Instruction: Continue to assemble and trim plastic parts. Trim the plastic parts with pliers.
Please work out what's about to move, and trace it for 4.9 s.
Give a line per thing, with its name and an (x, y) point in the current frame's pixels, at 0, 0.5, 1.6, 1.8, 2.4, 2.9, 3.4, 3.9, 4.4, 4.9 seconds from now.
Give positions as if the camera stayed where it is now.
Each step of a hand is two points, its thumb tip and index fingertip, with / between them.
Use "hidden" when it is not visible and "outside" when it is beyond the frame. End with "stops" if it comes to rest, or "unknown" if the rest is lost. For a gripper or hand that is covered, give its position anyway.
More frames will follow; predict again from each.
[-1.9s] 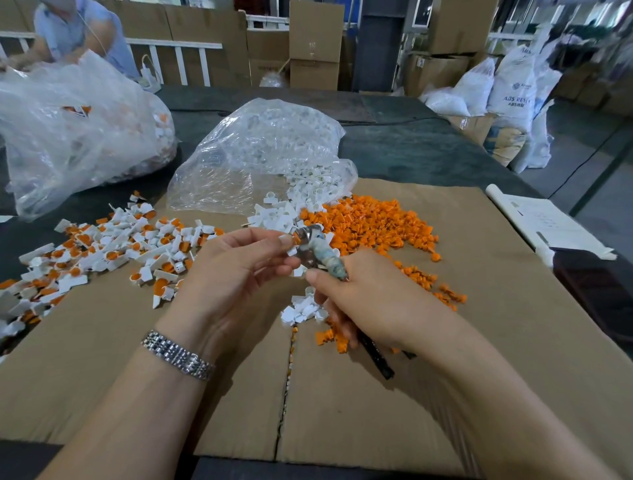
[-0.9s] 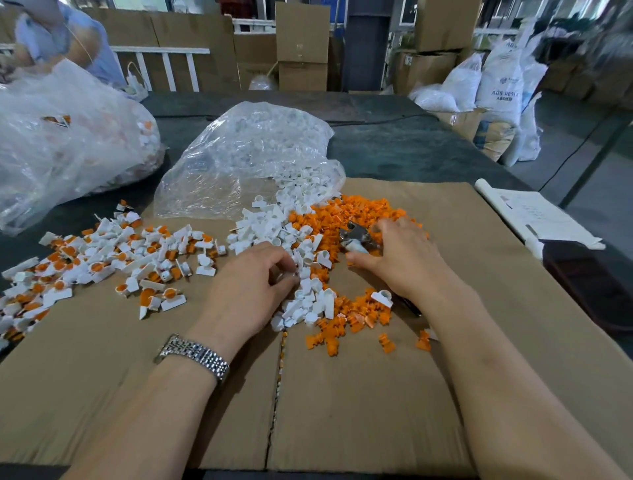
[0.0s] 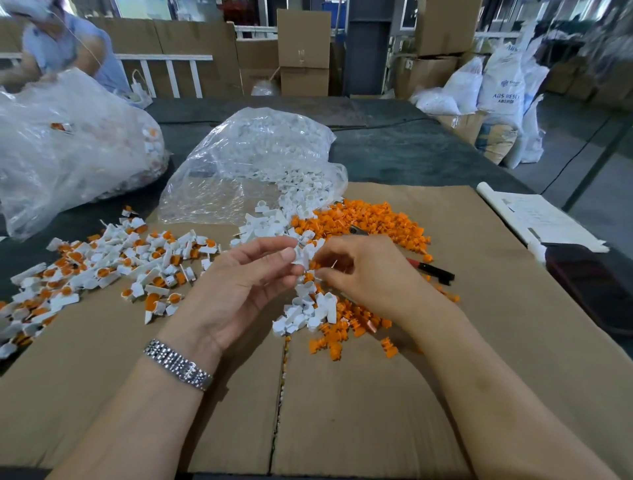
pliers with red and black handles: (417, 264) (417, 264) (417, 264) (417, 264) (417, 264) (417, 264) (417, 264) (376, 259) (343, 260) (316, 278)
small white plastic part: (300, 255) (301, 254) (308, 263) (306, 268) (293, 257) (293, 255) (293, 248) (285, 247) (269, 238) (270, 241)
small orange plastic insert: hidden hidden hidden (309, 263) (303, 253) (304, 252) (303, 251) (294, 250) (280, 239) (278, 240)
left hand: (291, 258)/(298, 244) (290, 253)/(300, 244) (301, 270)/(311, 257) (301, 266)/(308, 256) (287, 259)/(299, 247) (289, 256)/(299, 243) (296, 257)/(298, 246) (293, 256)/(289, 249) (279, 243)/(273, 239) (278, 247)/(270, 245)
right hand: (316, 270)/(313, 263) (324, 244)/(330, 239) (316, 257)/(312, 250) (313, 262)/(311, 260) (306, 261)/(302, 242) (306, 263)/(302, 243) (305, 261)/(301, 240) (366, 275)/(394, 267) (328, 263)/(342, 293) (295, 276)/(322, 304)

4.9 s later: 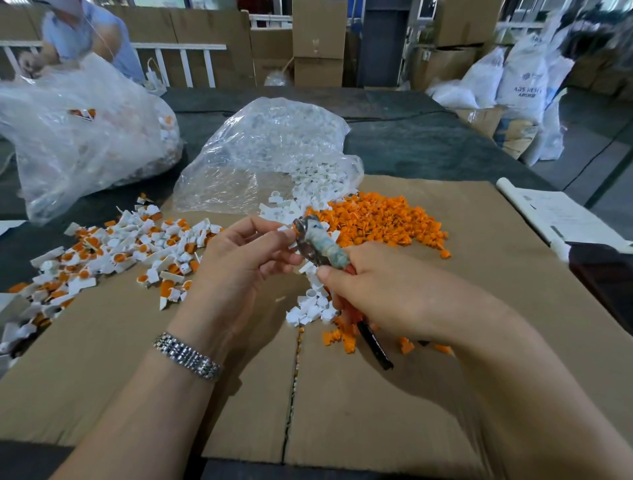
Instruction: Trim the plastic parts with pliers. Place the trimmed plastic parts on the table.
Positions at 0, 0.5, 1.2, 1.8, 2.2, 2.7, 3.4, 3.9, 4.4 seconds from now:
pliers with red and black handles: (342, 267) (351, 268) (392, 246) (458, 266) stops
small white plastic part: (287, 231) (298, 236) (300, 246) (314, 252) (312, 253) (304, 249) hidden hidden hidden
left hand: (294, 237)/(286, 235) (292, 232)/(295, 235) (300, 239)/(301, 238) (309, 245)/(314, 253) (307, 248)/(311, 258) (298, 238)/(304, 253) (280, 250)/(292, 245) (313, 286)/(344, 261) (318, 262)/(322, 253)
right hand: (312, 267)/(339, 296) (319, 265)/(337, 304) (368, 257)/(400, 244) (314, 257)/(330, 269) (317, 253)/(322, 262) (335, 260)/(331, 246) (374, 292)/(366, 285) (370, 289)/(360, 274) (348, 287)/(347, 280)

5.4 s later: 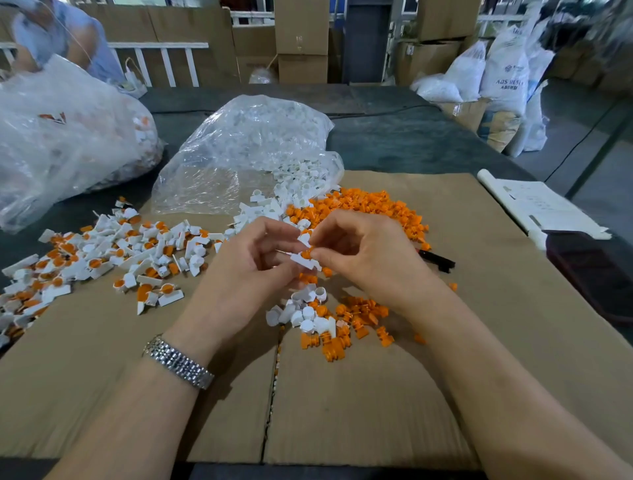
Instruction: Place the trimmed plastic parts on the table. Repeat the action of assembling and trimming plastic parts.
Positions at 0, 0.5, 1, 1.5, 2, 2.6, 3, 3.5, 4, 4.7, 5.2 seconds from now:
pliers with red and black handles: (431, 258) (431, 258) (431, 258) (431, 258) (368, 233) (359, 240) (313, 266) (305, 266) (354, 224) (420, 258) (420, 258)
small white plastic part: (302, 260) (306, 260) (293, 235) (291, 238) (287, 236) (270, 229) (268, 227) (270, 235) (272, 238) hidden hidden
small orange plastic insert: (307, 253) (306, 244) (305, 234) (301, 240) (296, 241) (280, 233) (275, 228) (276, 231) hidden hidden hidden
left hand: (294, 265)/(299, 239) (309, 261)/(306, 249) (294, 247)/(295, 238) (293, 246)/(294, 241) (293, 249)/(288, 239) (281, 238)/(271, 234) (275, 232)/(262, 231) (273, 241)/(266, 239) (265, 230)/(270, 236) (276, 257)/(275, 256) (279, 270)/(283, 260)
right hand: (313, 253)/(311, 244) (311, 250)/(310, 243) (308, 242)/(304, 222) (303, 250)/(303, 230) (348, 234)/(366, 213) (344, 244)/(344, 257) (294, 264)/(312, 292) (288, 263)/(313, 294) (337, 222)/(358, 251) (314, 259)/(335, 254) (326, 265)/(317, 258)

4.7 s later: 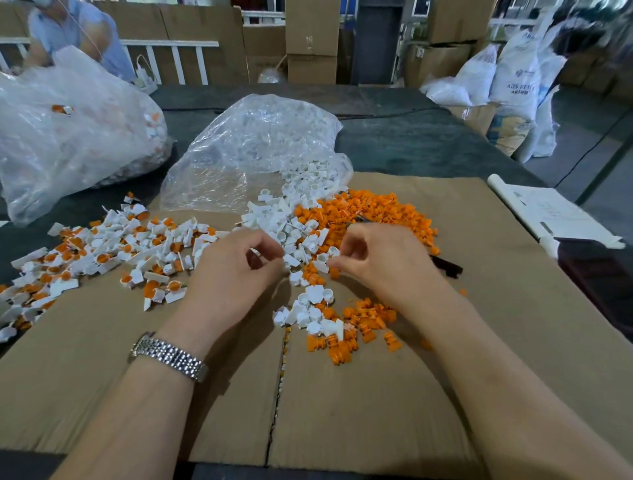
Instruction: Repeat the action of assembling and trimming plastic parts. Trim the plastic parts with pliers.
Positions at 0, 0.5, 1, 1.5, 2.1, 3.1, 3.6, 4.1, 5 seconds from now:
pliers with red and black handles: (441, 264) (441, 264) (441, 264) (441, 264) (441, 264) (441, 264) (441, 264) (441, 264) (402, 213)
small white plastic part: hidden (289, 265) (295, 238) (309, 257) (298, 244) (299, 237) (297, 239) (297, 238) (279, 227)
small orange plastic insert: hidden hidden (311, 233) (310, 235) (310, 237) (308, 239) (308, 243) (308, 241) (288, 230)
left hand: (284, 258)/(283, 257) (286, 271)/(291, 261) (293, 256)/(294, 237) (309, 263)/(315, 245) (304, 253)/(305, 231) (300, 246)/(300, 239) (300, 248)/(294, 240) (300, 249)/(295, 242) (287, 234)/(279, 229)
right hand: (322, 260)/(343, 256) (333, 267)/(324, 260) (322, 230)/(320, 230) (319, 250)/(322, 253) (313, 244)/(307, 227) (311, 249)/(308, 230) (314, 250)/(309, 233) (308, 252)/(310, 233) (389, 226)/(394, 237)

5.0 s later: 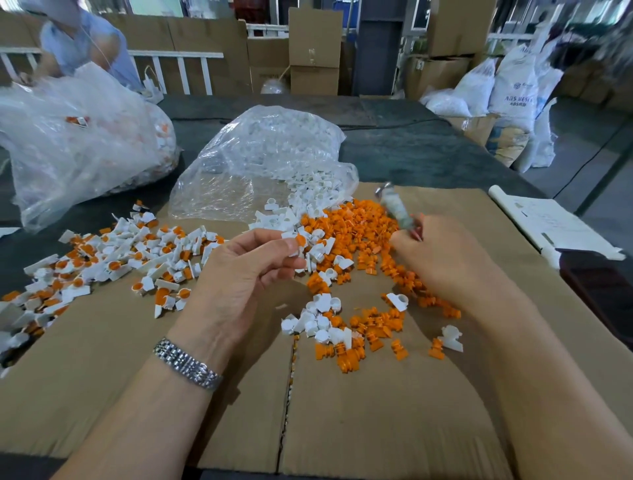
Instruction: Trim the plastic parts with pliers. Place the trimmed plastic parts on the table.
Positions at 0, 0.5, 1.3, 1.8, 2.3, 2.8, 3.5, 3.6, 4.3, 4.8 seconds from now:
pliers with red and black handles: (408, 224) (348, 269) (333, 282) (329, 283) (335, 297) (327, 288) (386, 237) (379, 242) (438, 264) (438, 264)
small white plastic part: (291, 238) (288, 237) (288, 243) (291, 246) (291, 245) (293, 250) (296, 251) (297, 252) hidden hidden
left hand: (298, 244)/(291, 239) (292, 240)/(283, 233) (291, 248)/(287, 243) (295, 253)/(290, 249) (297, 249)/(291, 242) (300, 255)/(292, 252) (295, 240)/(297, 242) (298, 242)/(296, 243) (287, 265)/(298, 262) (298, 270)/(298, 267)
right hand: (395, 236)/(399, 247) (321, 267)/(341, 300) (316, 272)/(335, 306) (312, 275)/(344, 306) (321, 280)/(330, 311) (310, 278)/(341, 319) (371, 239)/(393, 251) (365, 251)/(391, 252) (331, 280)/(335, 272) (333, 273)/(341, 271)

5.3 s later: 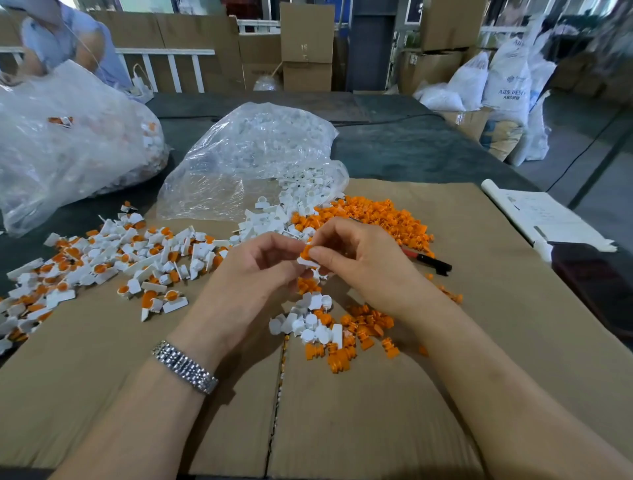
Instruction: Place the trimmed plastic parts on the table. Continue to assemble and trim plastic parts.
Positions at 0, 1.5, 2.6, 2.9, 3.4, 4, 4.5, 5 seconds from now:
pliers with red and black handles: (417, 256) (417, 256) (417, 256) (417, 256) (417, 256) (417, 256) (377, 255) (365, 246)
small white plastic part: (307, 262) (297, 244) (294, 236) (295, 238) (294, 249) (294, 243) (285, 240) (273, 235)
small orange plastic insert: (307, 251) (309, 242) (303, 242) (305, 242) (303, 244) (303, 246) (295, 244) (281, 233)
left hand: (301, 266)/(307, 252) (297, 253)/(304, 233) (293, 246)/(298, 243) (298, 247)/(301, 244) (291, 245)/(297, 245) (299, 252)/(300, 251) (291, 249)/(290, 244) (278, 237)/(272, 237)
right hand: (311, 251)/(311, 252) (309, 257)/(307, 232) (305, 251)/(304, 236) (311, 248)/(307, 232) (311, 253)/(305, 235) (311, 255)/(305, 239) (371, 272)/(397, 256) (350, 250)/(356, 274)

